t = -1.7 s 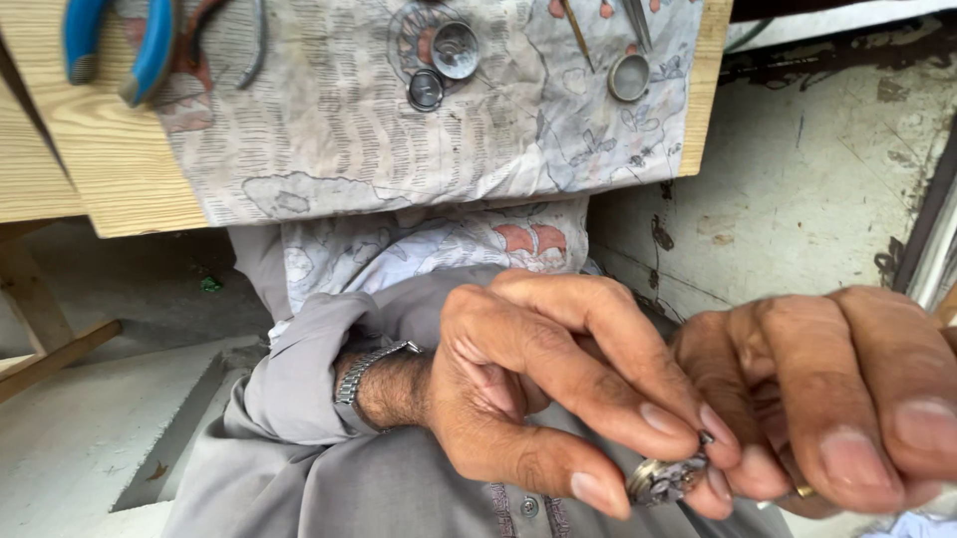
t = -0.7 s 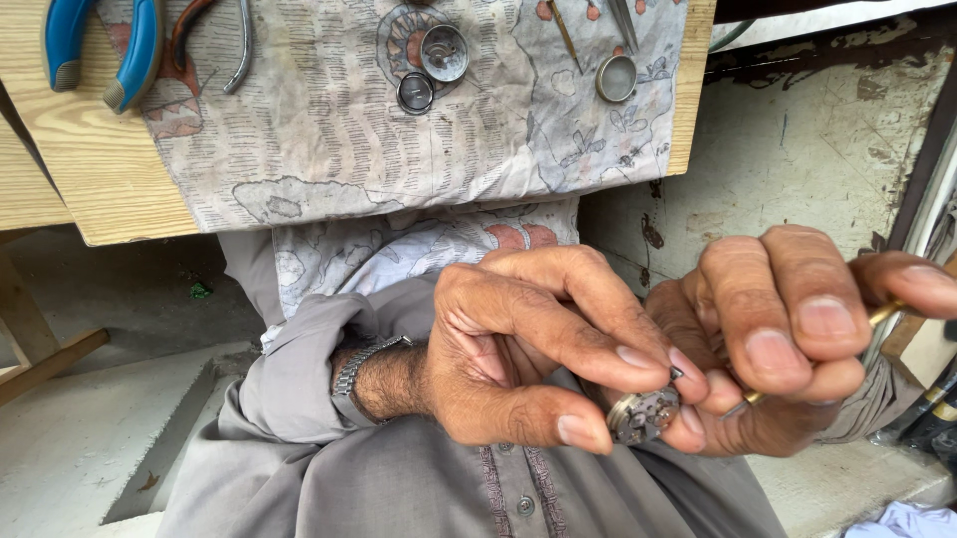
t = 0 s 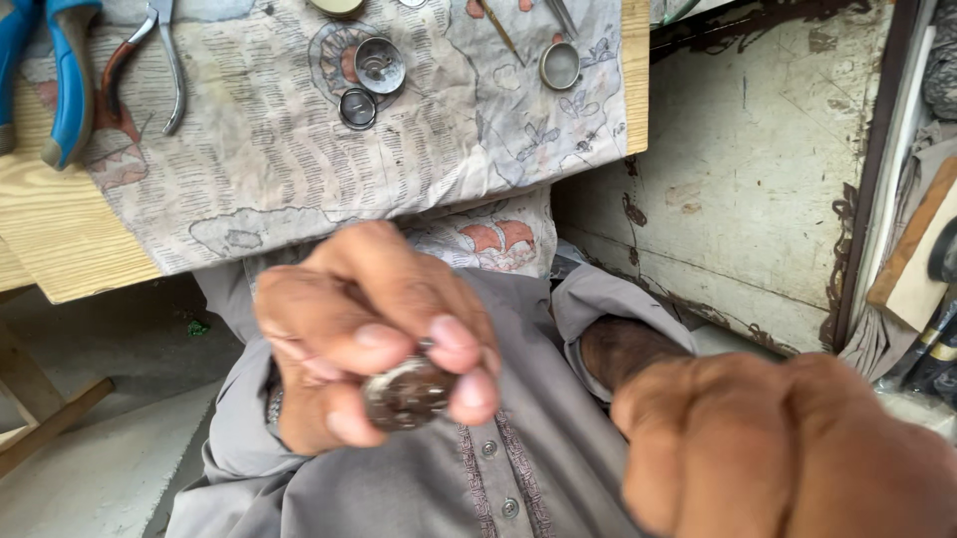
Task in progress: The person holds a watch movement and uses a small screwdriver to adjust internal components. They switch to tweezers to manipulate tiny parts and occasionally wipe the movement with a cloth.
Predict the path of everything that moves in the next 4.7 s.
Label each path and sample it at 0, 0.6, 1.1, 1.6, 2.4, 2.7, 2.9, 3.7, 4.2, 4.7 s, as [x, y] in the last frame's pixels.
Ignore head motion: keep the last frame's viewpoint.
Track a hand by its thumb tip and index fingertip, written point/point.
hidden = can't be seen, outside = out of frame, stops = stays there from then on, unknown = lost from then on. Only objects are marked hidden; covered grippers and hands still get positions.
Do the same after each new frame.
round metal watch movement: [410, 395] [328, 414] [343, 419] [358, 409] [343, 389] [318, 379] [290, 370] [334, 317] [436, 128] [493, 65]
small brass screwdriver: [649, 189] [523, 37] [603, 48] [612, 62] hidden hidden hidden hidden [603, 76] [543, 103]
silver eye loupe: hidden [492, 44] outside stops
metal movement holder ring: [559, 66] [559, 66] [559, 66] [574, 60] outside stops
left hand: [359, 429]/[367, 357] [272, 439]/[277, 374] [275, 442]/[304, 379] [292, 433]/[327, 364] [285, 424]/[314, 363] [259, 414]/[283, 350] [228, 402]/[247, 340] [282, 334]/[316, 292] [413, 141]/[433, 110] [470, 78]/[486, 42]
right hand: [690, 396]/[698, 408] [471, 52]/[491, 5] [534, 59]/outside [551, 78]/[593, 21] outside unknown

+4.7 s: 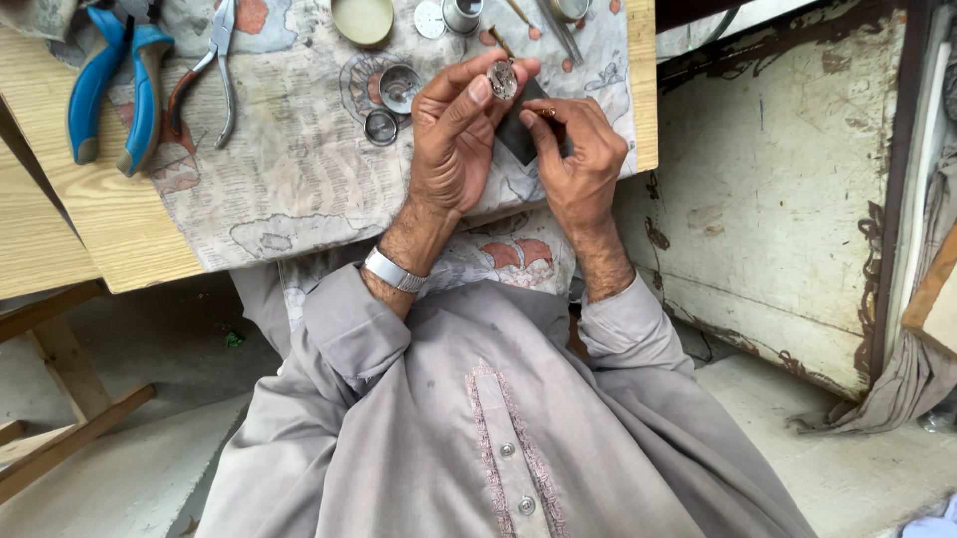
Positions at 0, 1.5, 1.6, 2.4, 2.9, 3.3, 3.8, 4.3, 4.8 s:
round metal watch movement: [502, 79] [511, 74] [512, 73] [390, 114] [263, 278] [341, 252] [330, 286] [417, 358] [528, 358]
small brass screwdriver: [549, 114] [584, 95] [540, 125] [584, 104] [521, 23] [512, 140] hidden hidden hidden
silver eye loupe: [462, 12] [462, 12] [462, 12] [462, 12] [465, 5] [477, 131] hidden hidden hidden
dark square sharpening stone: [526, 129] [526, 129] [526, 129] [544, 81] stops
left hand: [482, 90]/[496, 61] [490, 79]/[505, 52] [489, 79]/[504, 52] [363, 131]/[380, 95] [227, 302]/[261, 244] [293, 282]/[325, 224] [270, 307]/[314, 245] [354, 375]/[408, 309] [492, 367]/[530, 313]
right hand: [524, 117]/[536, 107] [551, 100]/[552, 102] [549, 101]/[551, 102] [599, 68]/[594, 44] [470, 12]/outside [486, 159]/[505, 108] [676, 481]/[694, 382] [677, 269]/[711, 344] [642, 305]/[650, 321]

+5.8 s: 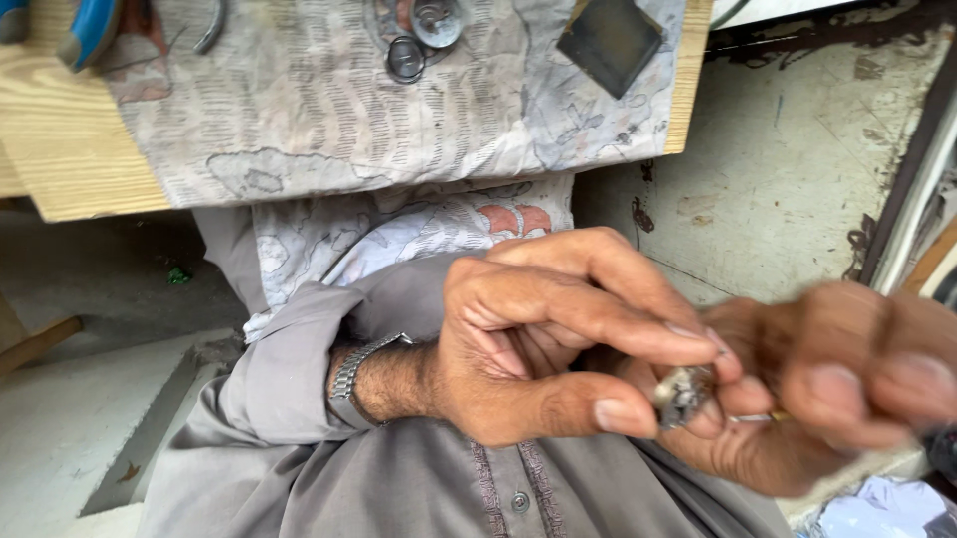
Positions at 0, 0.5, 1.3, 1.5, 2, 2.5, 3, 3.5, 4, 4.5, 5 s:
round metal watch movement: [682, 396] [700, 396] [691, 392] [689, 394] [685, 389] [693, 394] [694, 392] [696, 400] [669, 383] [662, 387] [670, 384]
small brass screwdriver: [781, 417] [843, 351] [794, 475] [788, 473] [798, 468] [827, 474] [831, 477] [847, 484] [812, 444] [813, 462] [818, 475]
left hand: [642, 408]/[686, 339] [651, 404]/[690, 339] [641, 407]/[684, 341] [634, 408]/[680, 339] [632, 406]/[681, 331] [636, 412]/[681, 337] [637, 414]/[684, 334] [638, 418]/[662, 356] [625, 409]/[628, 354] [622, 407]/[621, 351] [629, 411]/[646, 357]
right hand: [859, 408]/[902, 373] [868, 380]/[927, 309] [850, 424]/[856, 391] [852, 433]/[844, 407] [841, 434]/[838, 426] [877, 390]/[874, 387] [800, 389]/[793, 393] [811, 383]/[800, 371] [822, 368]/[817, 356] [820, 373]/[819, 364] [831, 390]/[833, 389]

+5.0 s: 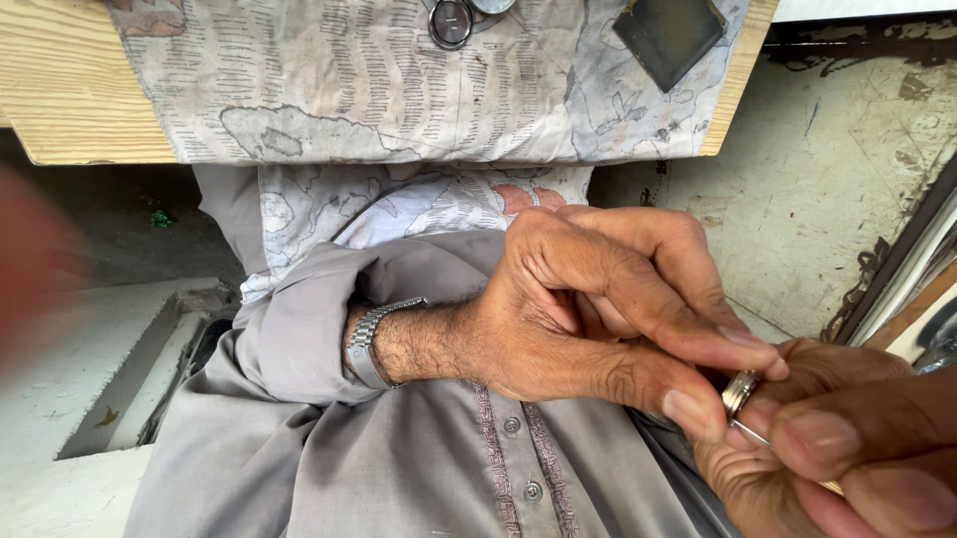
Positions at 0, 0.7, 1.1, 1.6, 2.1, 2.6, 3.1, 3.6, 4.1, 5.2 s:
round metal watch movement: [739, 393] [752, 406] [747, 388] [749, 390] [760, 382] [769, 363] [799, 375] [788, 388] [802, 414] [793, 416]
small brass screwdriver: [827, 483] [813, 478] [842, 483] [833, 488] [838, 486] [819, 450] [934, 470] outside outside outside
left hand: [689, 416]/[716, 364] [701, 423]/[730, 370] [694, 403]/[722, 361] [686, 401]/[731, 345] [712, 396]/[767, 334] [716, 384]/[767, 325] [739, 385]/[796, 325] [735, 385]/[798, 340] [748, 418]/[819, 369] [735, 412]/[802, 367]
right hand: [850, 403]/[849, 402] [830, 398]/[804, 381] [834, 439]/[841, 401] [826, 484]/[903, 456] [833, 526]/[939, 512] outside/[948, 489] outside outside outside [837, 470]/outside

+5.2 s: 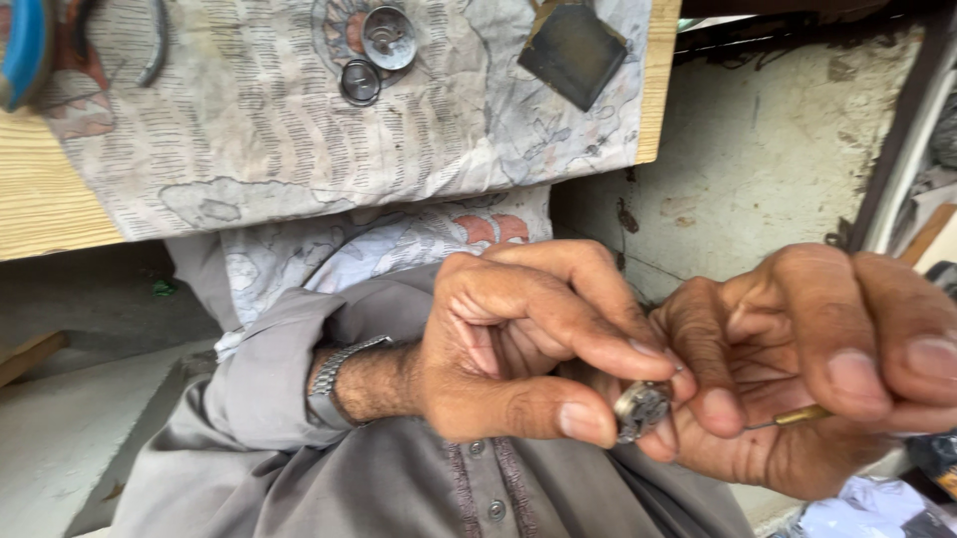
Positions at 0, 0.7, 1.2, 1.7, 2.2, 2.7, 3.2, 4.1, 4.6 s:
round metal watch movement: [641, 409] [644, 402] [648, 430] [630, 439] [634, 441] [630, 445] [628, 443] [617, 418] [614, 422]
small brass screwdriver: [815, 412] [811, 406] [820, 437] [805, 443] [809, 446] [808, 453] outside [743, 496] [757, 495]
left hand: [595, 411]/[644, 361] [595, 404]/[644, 358] [600, 431]/[651, 382] [591, 438]/[639, 388] [590, 436]/[642, 392] [585, 439]/[638, 395] [584, 447]/[632, 393] [576, 429]/[614, 373] [571, 433]/[610, 371]
right hand: [721, 458]/[923, 372] [816, 415]/outside [700, 462]/[921, 408] [685, 469]/[866, 410] [690, 468]/[849, 431] [703, 472]/[841, 457] [721, 491]/[751, 448] [661, 413]/[630, 421] [714, 441]/[697, 442]

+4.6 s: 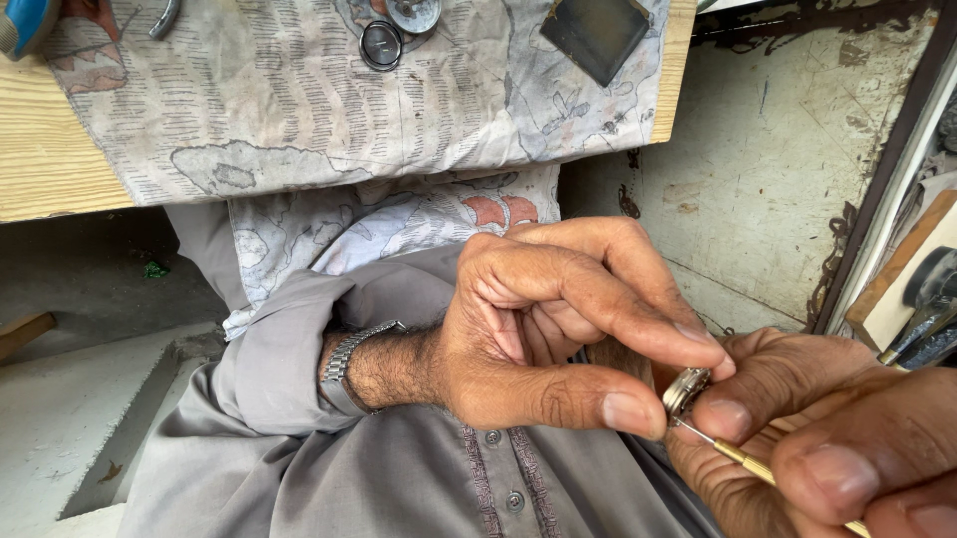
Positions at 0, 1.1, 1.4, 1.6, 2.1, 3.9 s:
round metal watch movement: [685, 395] [676, 385] [668, 382] [669, 384] [665, 371] [664, 405]
small brass screwdriver: [766, 474] [769, 466] [769, 470] [770, 466] [778, 450] hidden
left hand: [636, 406]/[681, 343] [626, 392]/[673, 335] [618, 389]/[665, 332] [621, 391]/[669, 333] [618, 383]/[668, 321] [612, 406]/[664, 351]
right hand: [725, 423]/[706, 424] [753, 420]/[761, 447] [776, 410]/[815, 453] [783, 411]/[756, 461] [768, 348]/[754, 355] outside

